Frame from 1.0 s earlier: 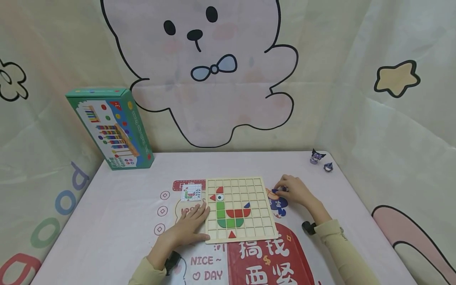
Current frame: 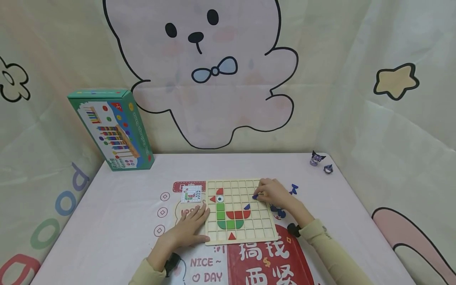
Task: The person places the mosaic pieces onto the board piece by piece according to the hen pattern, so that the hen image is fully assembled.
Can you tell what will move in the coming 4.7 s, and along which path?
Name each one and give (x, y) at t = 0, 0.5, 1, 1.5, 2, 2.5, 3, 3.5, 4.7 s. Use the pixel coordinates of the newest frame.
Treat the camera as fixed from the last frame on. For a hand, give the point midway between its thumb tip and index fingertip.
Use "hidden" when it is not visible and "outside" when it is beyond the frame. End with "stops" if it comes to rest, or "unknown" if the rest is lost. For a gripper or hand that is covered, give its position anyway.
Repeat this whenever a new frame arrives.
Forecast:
blue semicircle mosaic piece: (274, 209) (274, 209) (274, 209) (274, 209) (274, 209) (274, 209) (274, 208) (275, 208) (264, 203)
right hand: (258, 199) (257, 199) (259, 198) (269, 199) (279, 206) (283, 211) (282, 213) (280, 214) (269, 206)

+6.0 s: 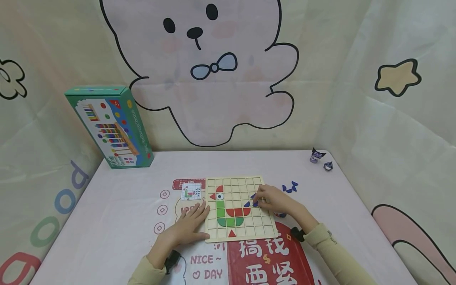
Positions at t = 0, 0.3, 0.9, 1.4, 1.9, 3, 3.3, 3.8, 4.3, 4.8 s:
blue semicircle mosaic piece: (283, 215) (283, 215) (283, 215) (283, 215) (282, 215) (265, 211) (260, 211) stops
right hand: (259, 205) (263, 205) (278, 211) (287, 218) (287, 218) (270, 213) (265, 212) (262, 212) (262, 214) (265, 212)

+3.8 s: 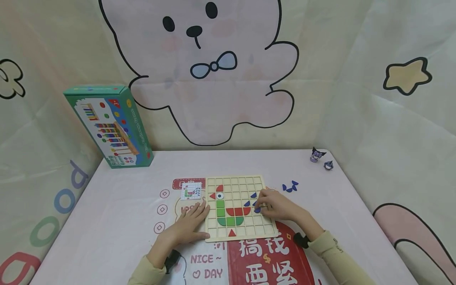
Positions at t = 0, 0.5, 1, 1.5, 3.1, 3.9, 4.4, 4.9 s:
blue semicircle mosaic piece: (284, 187) (284, 187) (284, 187) hidden (282, 187) (272, 188) (263, 192) (260, 195)
right hand: (262, 211) (262, 213) (266, 211) (276, 204) (287, 187) (277, 190) (268, 194) (265, 197)

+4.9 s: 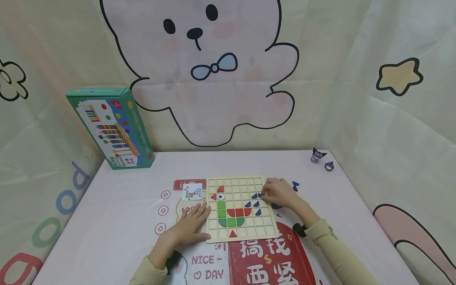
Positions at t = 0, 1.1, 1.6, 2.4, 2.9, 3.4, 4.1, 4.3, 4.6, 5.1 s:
blue semicircle mosaic piece: hidden hidden (289, 190) (289, 191) (285, 192) (274, 196) (265, 201) (265, 201) stops
right hand: (265, 198) (277, 195) (290, 193) (296, 193) (291, 195) (280, 198) (271, 204) stops

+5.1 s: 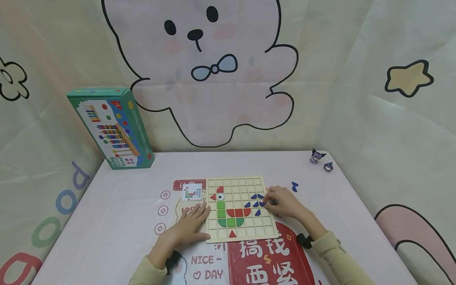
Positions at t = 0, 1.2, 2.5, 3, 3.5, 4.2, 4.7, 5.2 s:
blue semicircle mosaic piece: (295, 184) (295, 184) (296, 185) (294, 188) (286, 197) (272, 206) (265, 210) (264, 212)
right hand: (268, 206) (293, 189) (302, 187) (301, 191) (293, 199) (277, 210) (270, 213) (269, 215)

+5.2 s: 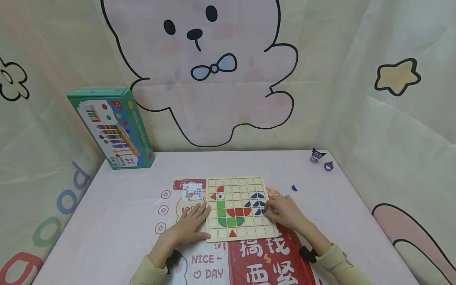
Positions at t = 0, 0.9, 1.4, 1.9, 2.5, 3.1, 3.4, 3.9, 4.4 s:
blue semicircle mosaic piece: (294, 188) (294, 188) (294, 188) (294, 188) (290, 190) (283, 198) (279, 204) (271, 215) (267, 222)
right hand: (269, 214) (289, 195) (299, 189) (300, 189) (297, 192) (288, 200) (284, 207) (277, 219) (272, 224)

